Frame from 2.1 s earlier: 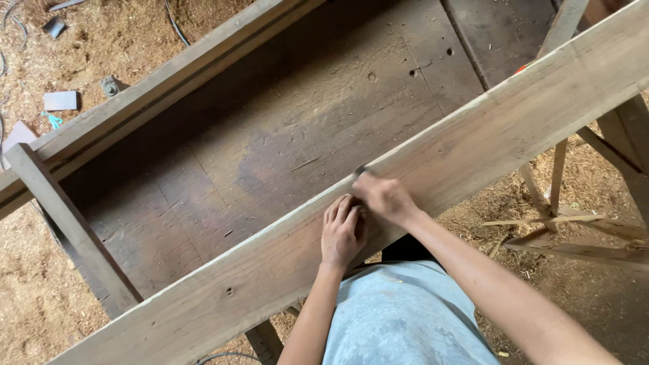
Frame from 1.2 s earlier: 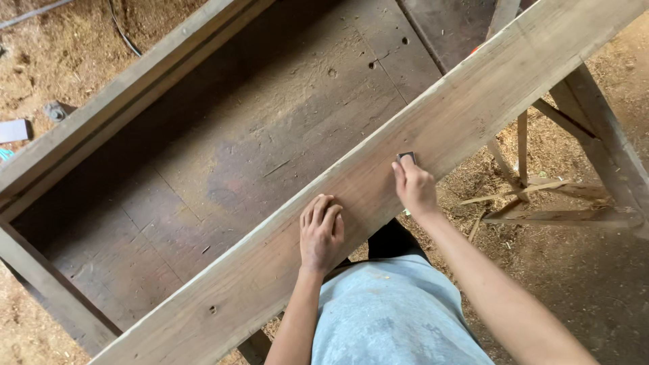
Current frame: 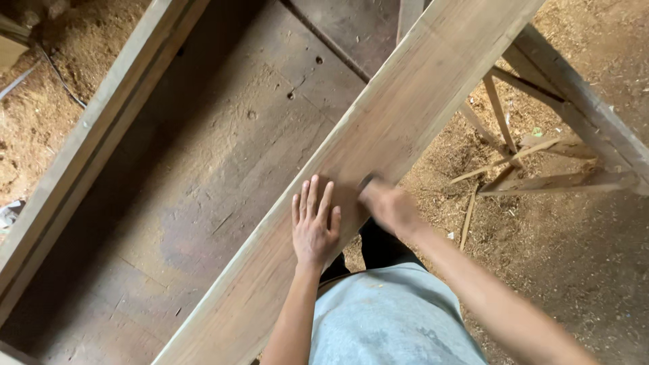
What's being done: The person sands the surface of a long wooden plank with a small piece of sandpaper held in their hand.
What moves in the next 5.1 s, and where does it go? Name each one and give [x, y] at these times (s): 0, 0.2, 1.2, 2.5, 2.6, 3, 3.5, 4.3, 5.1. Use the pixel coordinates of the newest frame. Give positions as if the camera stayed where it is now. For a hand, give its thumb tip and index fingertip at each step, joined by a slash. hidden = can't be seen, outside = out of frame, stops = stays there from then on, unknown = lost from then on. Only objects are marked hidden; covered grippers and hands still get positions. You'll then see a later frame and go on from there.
small dark piece of sandpaper: [367, 182] [375, 183] [361, 146] [370, 164] [369, 154] [375, 134] [410, 113] [451, 89] [390, 72]
left hand: [336, 209]/[328, 184] [340, 207]/[332, 182] [346, 195]/[334, 176] [339, 201]/[325, 184] [338, 202]/[325, 185] [332, 201]/[319, 187] [329, 198]/[322, 186] [388, 151]/[376, 133] [386, 158]/[375, 143]
right hand: [368, 195]/[369, 197] [375, 194]/[377, 195] [359, 151]/[352, 150] [380, 159]/[374, 161] [381, 161]/[374, 161] [381, 158]/[375, 160] [397, 142]/[400, 151] [433, 120]/[434, 129] [384, 101]/[386, 106]

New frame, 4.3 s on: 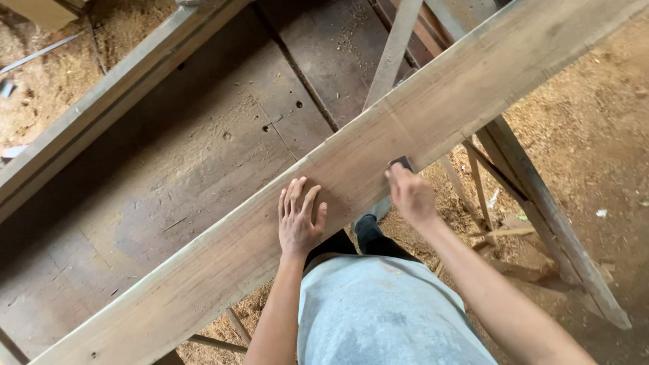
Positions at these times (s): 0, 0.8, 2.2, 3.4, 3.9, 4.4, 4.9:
small dark piece of sandpaper: [401, 164] [345, 135] [355, 155] [333, 192] [362, 163] [347, 194] [391, 159]
left hand: [323, 205]/[316, 186] [318, 211]/[312, 194] [309, 206]/[305, 198] [313, 207]/[307, 193] [312, 208]/[306, 195] [313, 210]/[306, 195] [330, 210]/[322, 198]
right hand: [376, 188]/[377, 195] [332, 159]/[335, 163] [350, 177]/[346, 172] [343, 204]/[339, 198] [359, 187]/[361, 181] [354, 206]/[349, 202] [387, 183]/[385, 176]

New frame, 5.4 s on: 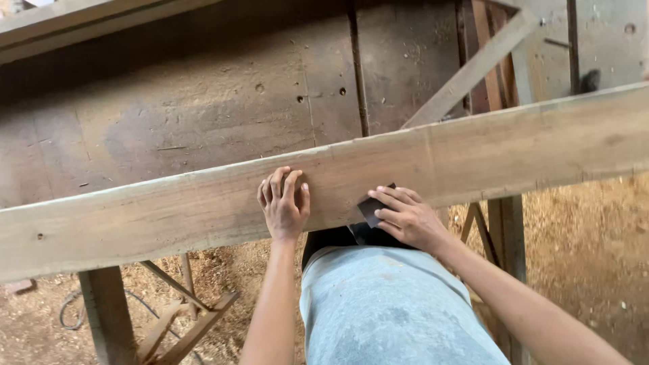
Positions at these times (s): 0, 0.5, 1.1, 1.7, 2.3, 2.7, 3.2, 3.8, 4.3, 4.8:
small dark piece of sandpaper: [375, 207] [399, 208] [369, 209] [363, 208] [320, 211] [304, 214] [299, 214] [266, 213] [282, 212] [277, 212]
left hand: [304, 187]/[298, 174] [306, 184]/[300, 170] [305, 181]/[298, 168] [289, 189]/[280, 178] [269, 193]/[265, 188] [262, 193]/[258, 186] [236, 201]/[233, 198] [211, 193]/[215, 189] [225, 205]/[228, 198] [195, 201]/[195, 193]
right hand: [385, 227]/[384, 216] [388, 228]/[390, 216] [373, 227]/[371, 214] [369, 222]/[354, 196] [334, 228]/[318, 201] [318, 224]/[302, 203] [300, 218]/[286, 196] [282, 226]/[265, 208] [290, 223]/[269, 202] [277, 218]/[259, 197]

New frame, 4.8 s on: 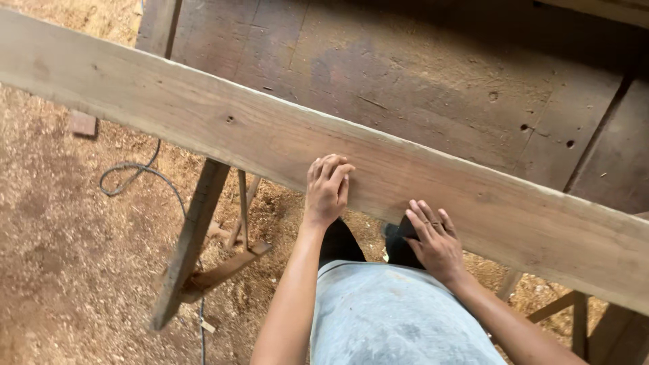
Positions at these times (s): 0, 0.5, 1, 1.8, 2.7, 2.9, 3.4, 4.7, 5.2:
small dark piece of sandpaper: [408, 227] [380, 218] [370, 213] [344, 200] [368, 199] [411, 215] [370, 211] [334, 199] [380, 215]
left hand: [346, 176]/[350, 169] [326, 160]/[333, 154] [329, 160]/[335, 154] [327, 160]/[332, 153] [326, 164]/[333, 159] [326, 166]/[332, 161] [312, 167]/[320, 163] stops
right hand: [400, 231]/[401, 204] [373, 225]/[377, 197] [364, 225]/[370, 195] [341, 208]/[342, 180] [360, 214]/[366, 215] [387, 215]/[391, 220] [347, 215]/[346, 226] [328, 201]/[335, 199] [355, 216]/[358, 214]

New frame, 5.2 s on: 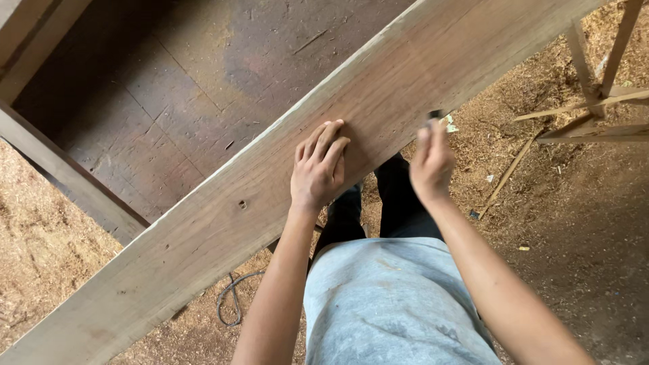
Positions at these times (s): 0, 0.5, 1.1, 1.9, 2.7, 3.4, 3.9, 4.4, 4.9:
small dark piece of sandpaper: [434, 117] [438, 113] [366, 164] [417, 125] [434, 127] [434, 123] [503, 84] [506, 68] [493, 87]
left hand: [340, 154]/[344, 140] [341, 154]/[345, 141] [339, 153]/[344, 139] [363, 152]/[369, 138] [357, 147]/[374, 135] [382, 135]/[393, 119] [413, 116]/[423, 104] [414, 117]/[421, 106] [474, 97]/[477, 79]
right hand: [417, 142]/[415, 137] [417, 135]/[418, 134] [372, 171]/[374, 164] [409, 137]/[402, 138] [411, 152]/[406, 153] [427, 134]/[423, 136] [475, 109]/[466, 117] [493, 90]/[483, 95] [488, 104]/[487, 94]

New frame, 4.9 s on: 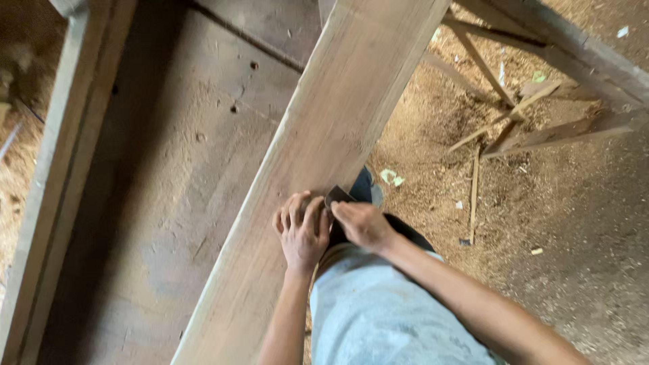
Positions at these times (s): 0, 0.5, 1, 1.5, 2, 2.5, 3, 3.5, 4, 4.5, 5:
small dark piece of sandpaper: [339, 197] [359, 156] [370, 133] [373, 140] [379, 128] [386, 97] [386, 100] [400, 88] [404, 64] [396, 88] [407, 53]
left hand: [325, 213]/[319, 201] [325, 205]/[319, 190] [337, 199]/[324, 171] [357, 167]/[348, 142] [352, 157]/[349, 137] [344, 154]/[338, 131] [352, 141]/[345, 123] [361, 119]/[353, 103] [369, 115]/[358, 98] [366, 115]/[356, 101] [363, 115]/[352, 102]
right hand: [341, 212]/[335, 205] [349, 177]/[350, 180] [363, 162]/[365, 164] [368, 145]/[371, 142] [383, 129]/[382, 132] [378, 127]/[375, 123] [394, 124]/[390, 116] [406, 105]/[393, 103] [411, 81]/[400, 77] [408, 95]/[393, 94] [403, 82]/[396, 81]

